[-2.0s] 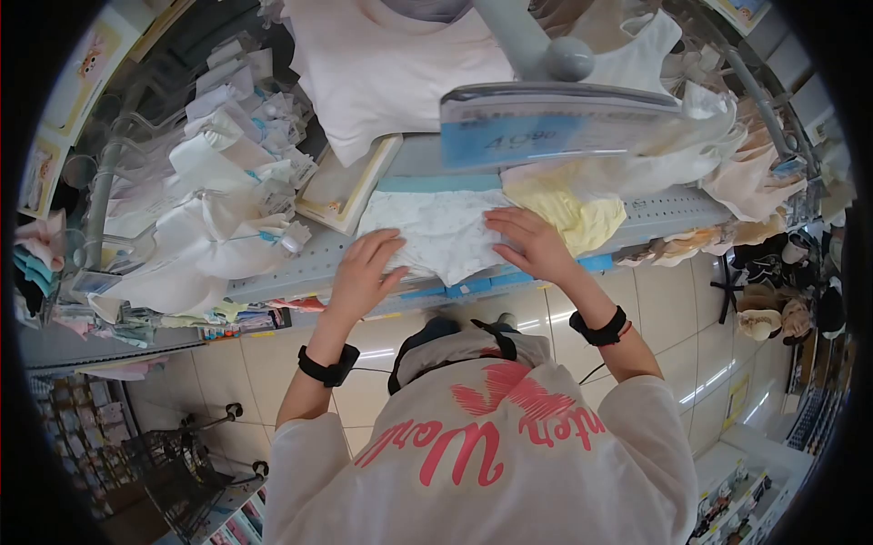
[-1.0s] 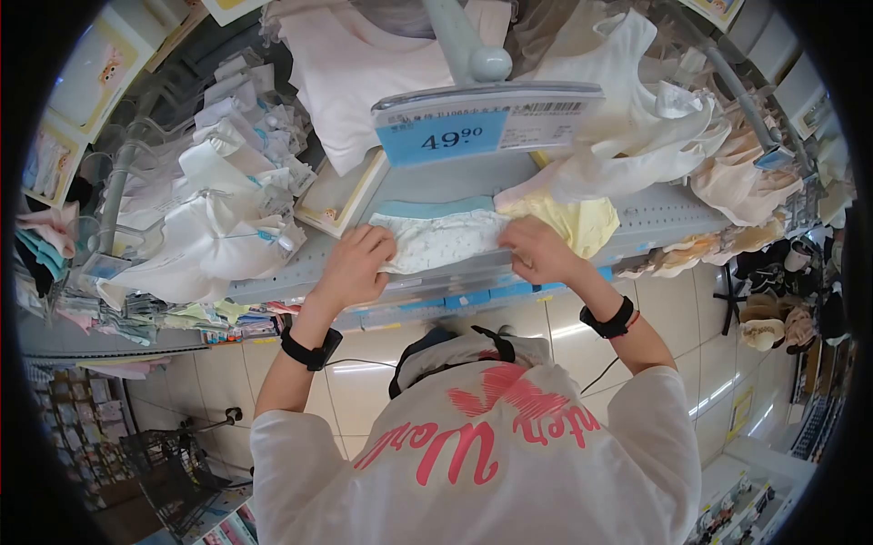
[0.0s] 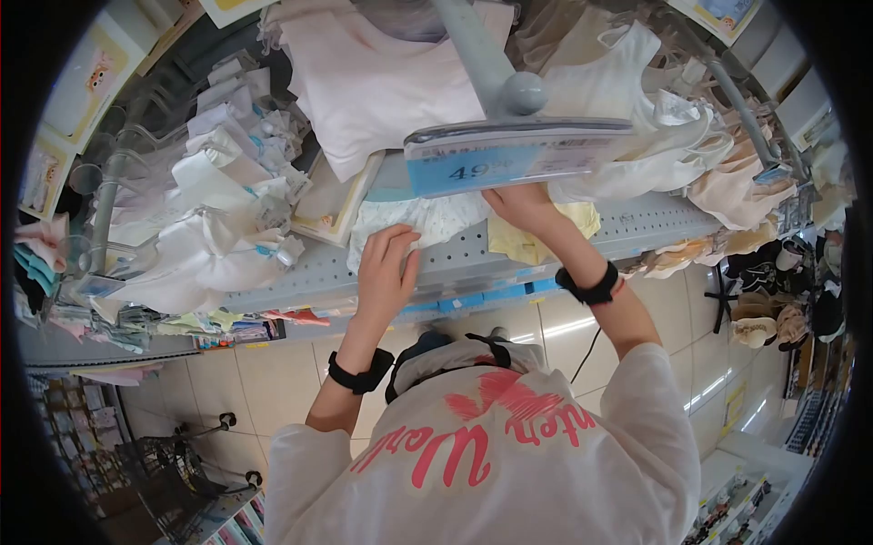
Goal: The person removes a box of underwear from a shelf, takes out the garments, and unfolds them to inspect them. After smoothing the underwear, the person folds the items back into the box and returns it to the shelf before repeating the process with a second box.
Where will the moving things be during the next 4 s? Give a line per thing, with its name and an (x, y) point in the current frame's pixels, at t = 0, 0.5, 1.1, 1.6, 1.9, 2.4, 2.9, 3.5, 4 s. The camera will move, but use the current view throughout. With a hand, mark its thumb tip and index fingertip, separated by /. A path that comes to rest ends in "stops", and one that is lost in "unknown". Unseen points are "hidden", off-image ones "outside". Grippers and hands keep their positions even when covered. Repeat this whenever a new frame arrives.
white patterned underwear with teal waistband: (423, 217) (424, 225) (440, 229) (434, 205) (434, 235) (435, 234) (415, 235) (439, 229) (449, 235)
left hand: (412, 253)/(412, 232) (371, 254)/(358, 248) (375, 244)/(375, 233) (374, 217)/(373, 201) (374, 241)/(364, 250) (376, 218)/(371, 218) (376, 229)/(370, 213) (409, 258)/(408, 227) (418, 257)/(408, 244)
right hand: (482, 187)/(481, 167) (487, 207)/(491, 195) (503, 243)/(501, 209) (506, 197)/(505, 174) (505, 230)/(509, 209) (478, 205)/(478, 189) (455, 228)/(448, 200) (470, 269)/(472, 223) (487, 265)/(479, 229)

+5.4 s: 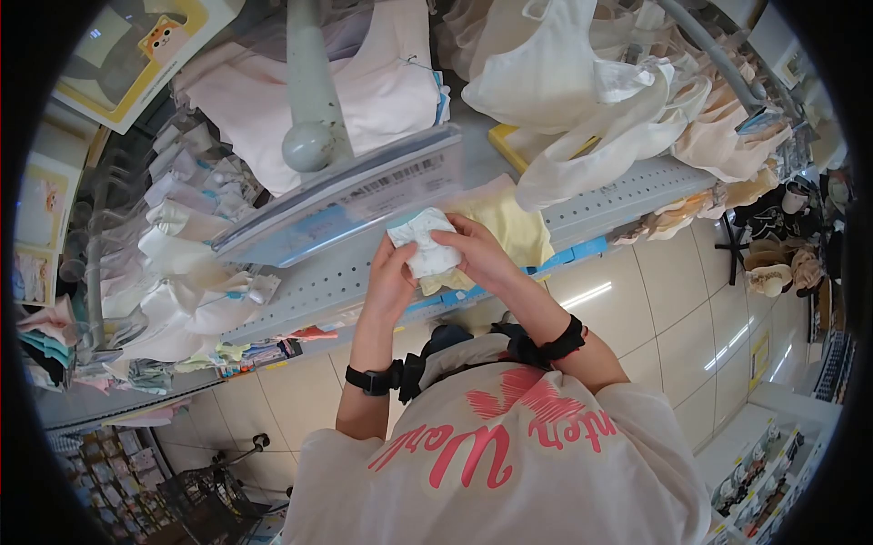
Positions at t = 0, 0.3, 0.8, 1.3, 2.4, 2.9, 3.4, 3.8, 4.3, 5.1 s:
white patterned underwear with teal waistband: (426, 243) (412, 248) (382, 247) (384, 253) (381, 350) (355, 250) (360, 247) (357, 246) (360, 244) (354, 252)
yellow underwear with pink waistband: (502, 229) (502, 229) (469, 249) (471, 248) (502, 314) (458, 231) (440, 232) (441, 236) (442, 220) (463, 217)
left hand: (413, 243)/(416, 223) (396, 238)/(397, 231) (373, 229)/(373, 215) (370, 243)/(369, 223) (382, 354)/(389, 318) (350, 226)/(354, 211) (362, 222)/(356, 207) (360, 221)/(357, 209) (360, 216)/(334, 198) (416, 241)/(402, 231)
right hand: (436, 233)/(428, 216) (437, 225)/(431, 211) (441, 225)/(441, 203) (517, 225)/(523, 202) (548, 267)/(529, 271) (500, 162)/(491, 163) (466, 270)/(437, 253) (439, 228)/(437, 219) (415, 246)/(417, 224) (533, 233)/(525, 220)

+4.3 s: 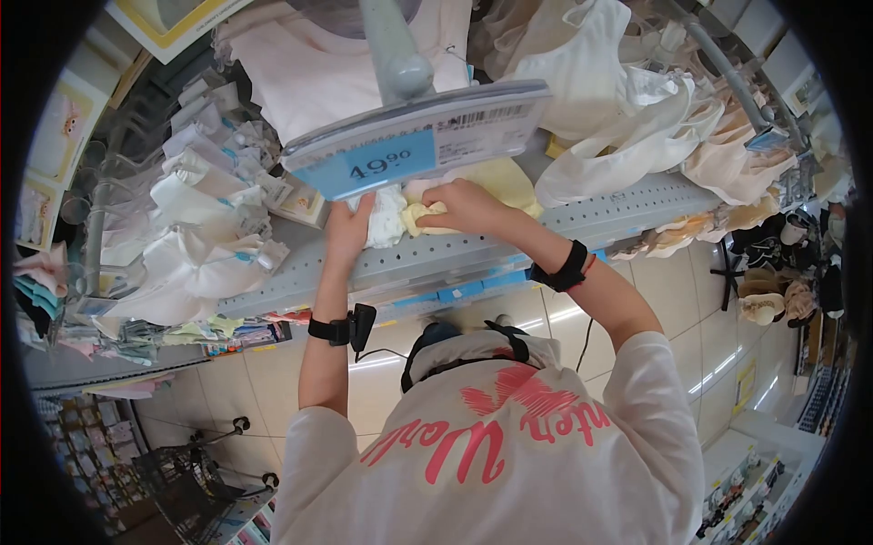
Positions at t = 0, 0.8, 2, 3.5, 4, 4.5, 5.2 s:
yellow underwear with pink waistband: (471, 199) (482, 203) (488, 212) (485, 217) (512, 217) (496, 218) (474, 223)
left hand: (377, 196)/(351, 177) (430, 227)/(417, 216) (465, 223)/(463, 207) (435, 244)/(447, 231) (471, 242)/(486, 228) (494, 260)/(504, 243) (439, 266)/(447, 254)
right hand: (428, 231)/(431, 211) (544, 231)/(538, 218) (520, 193)/(527, 184) (492, 217)/(502, 201) (545, 204)/(562, 199) (549, 199)/(559, 182) (514, 246)/(511, 199)

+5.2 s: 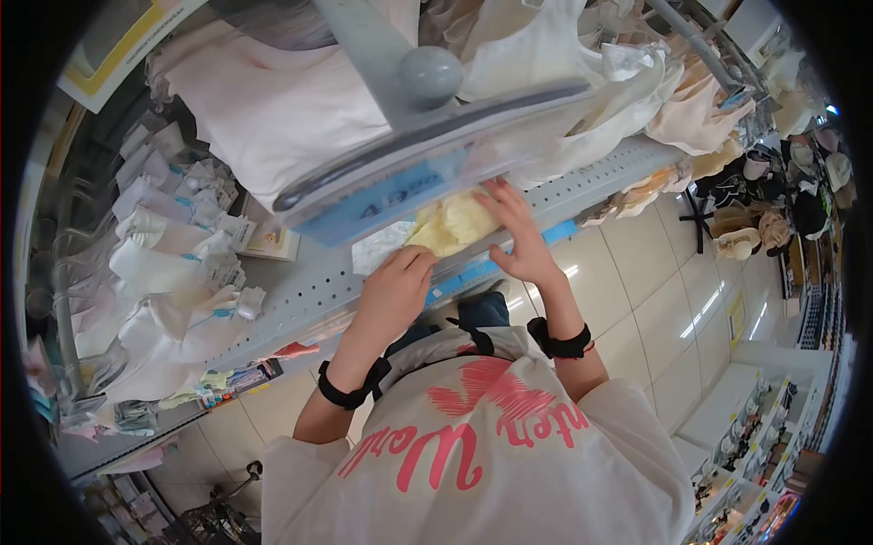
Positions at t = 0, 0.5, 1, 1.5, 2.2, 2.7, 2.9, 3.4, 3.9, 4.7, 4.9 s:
white patterned underwear with teal waistband: (378, 249) (378, 249) (378, 249) (378, 249) (378, 249) (378, 249) (378, 249) (378, 249) (284, 307) (410, 224) (437, 204)
yellow underwear with pink waistband: (453, 223) (457, 215) (431, 235) (439, 225) (419, 232) (447, 218) (409, 237) (370, 285) (362, 282) (462, 208) (473, 206)
left hand: (427, 275)/(432, 261) (446, 256)/(447, 235) (402, 239)/(388, 220) (430, 223)/(421, 201) (408, 221)/(409, 204) (447, 249)/(450, 207) (411, 273)/(410, 224) (343, 302)/(362, 274) (336, 315)/(340, 274) (391, 196)/(379, 182) (420, 184)/(403, 174)
right hand: (498, 239)/(487, 192) (474, 216)/(482, 192) (452, 253)/(447, 227) (462, 208)/(469, 188) (434, 221)/(427, 197) (524, 151)/(532, 127) (534, 169)/(533, 147) (518, 211)/(503, 210) (390, 284)/(389, 247) (468, 209)/(474, 160) (484, 204)/(492, 163)

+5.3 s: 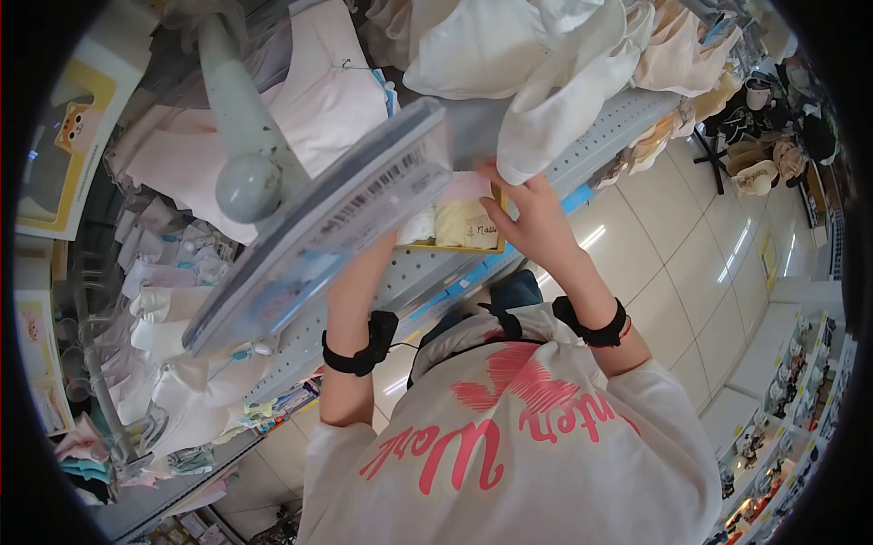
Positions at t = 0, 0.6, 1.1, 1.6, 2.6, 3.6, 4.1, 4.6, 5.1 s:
white patterned underwear with teal waistband: (419, 226) (424, 231) (419, 226) (402, 221) (405, 232) (411, 236) (408, 240) (485, 266) (387, 310)
yellow underwear with pink waistband: (465, 213) (459, 237) (468, 224) (472, 226) (456, 217) (455, 233) (464, 220) (541, 248) (447, 279)
yellow box tray: (447, 229) (447, 229) (447, 229) (447, 229) (447, 229) (447, 229) (434, 230) (509, 258) (407, 300)
white box sleeve with clear window: (271, 282) (271, 282) (271, 282) (271, 282) (271, 282) (271, 282) (311, 286) (351, 289) (342, 280)
left hand: (399, 204)/(387, 194) (417, 250)/(421, 203) (428, 244)/(422, 207) (445, 248)/(452, 226) (423, 270)/(429, 258) (410, 256)/(402, 223) (315, 255)/(280, 235) (345, 331)/(308, 276) (347, 352)/(338, 317)
right hand: (487, 209)/(481, 169) (462, 253)/(443, 218) (478, 209)/(461, 186) (492, 203)/(488, 197) (449, 244)/(432, 223) (453, 246)/(433, 227) (496, 218)/(508, 202) (569, 246)/(555, 242) (490, 269)/(477, 258)

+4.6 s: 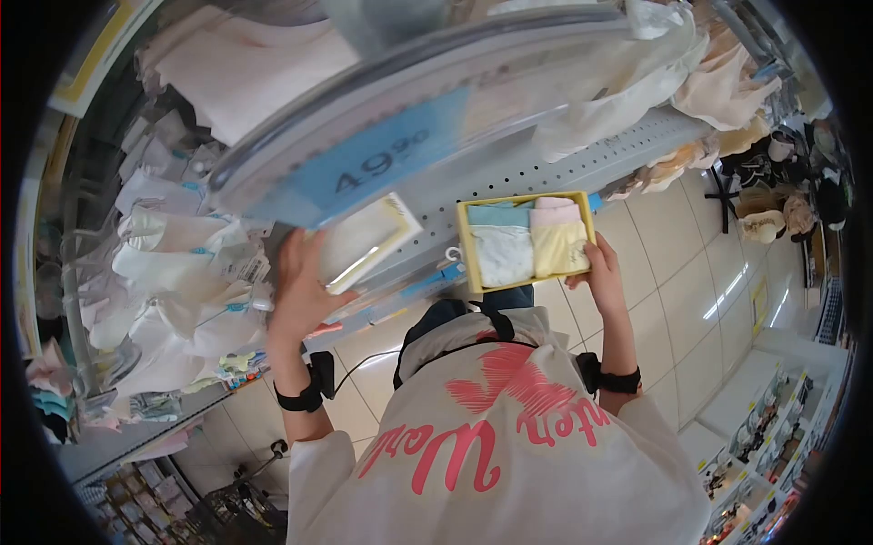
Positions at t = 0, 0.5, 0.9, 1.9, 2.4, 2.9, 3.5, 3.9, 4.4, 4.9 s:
white patterned underwear with teal waistband: (501, 245) (396, 271) (351, 332) (328, 290) (303, 286) (299, 277) (303, 302) (295, 299) (307, 300) (315, 312)
yellow underwear with pink waistband: (559, 238) (467, 249) (408, 307) (394, 269) (374, 270) (374, 273) (397, 320) (387, 328) (405, 343) (410, 347)
yellow box tray: (527, 243) (425, 261) (375, 318) (359, 279) (340, 277) (343, 274) (360, 318) (355, 320) (369, 328) (373, 333)
white box sleeve with clear window: (366, 241) (368, 222) (368, 222) (488, 331) (488, 343) (485, 359) (490, 380) (495, 381) (504, 399) (514, 389)
left hand: (345, 289)/(317, 223) (349, 308)/(343, 270) (319, 354)/(318, 335) (293, 315)/(293, 297) (264, 303)/(261, 273) (260, 291)/(258, 256) (253, 319)/(251, 264) (248, 317)/(247, 257) (263, 311)/(256, 250) (271, 324)/(261, 263)
right hand: (586, 242)/(572, 236) (511, 246)/(498, 234) (481, 252)/(475, 224) (477, 268)/(472, 245) (451, 305)/(455, 262) (456, 336)/(432, 248) (508, 376)/(470, 267) (521, 385)/(480, 290) (523, 399)/(486, 304) (510, 373)/(476, 292)

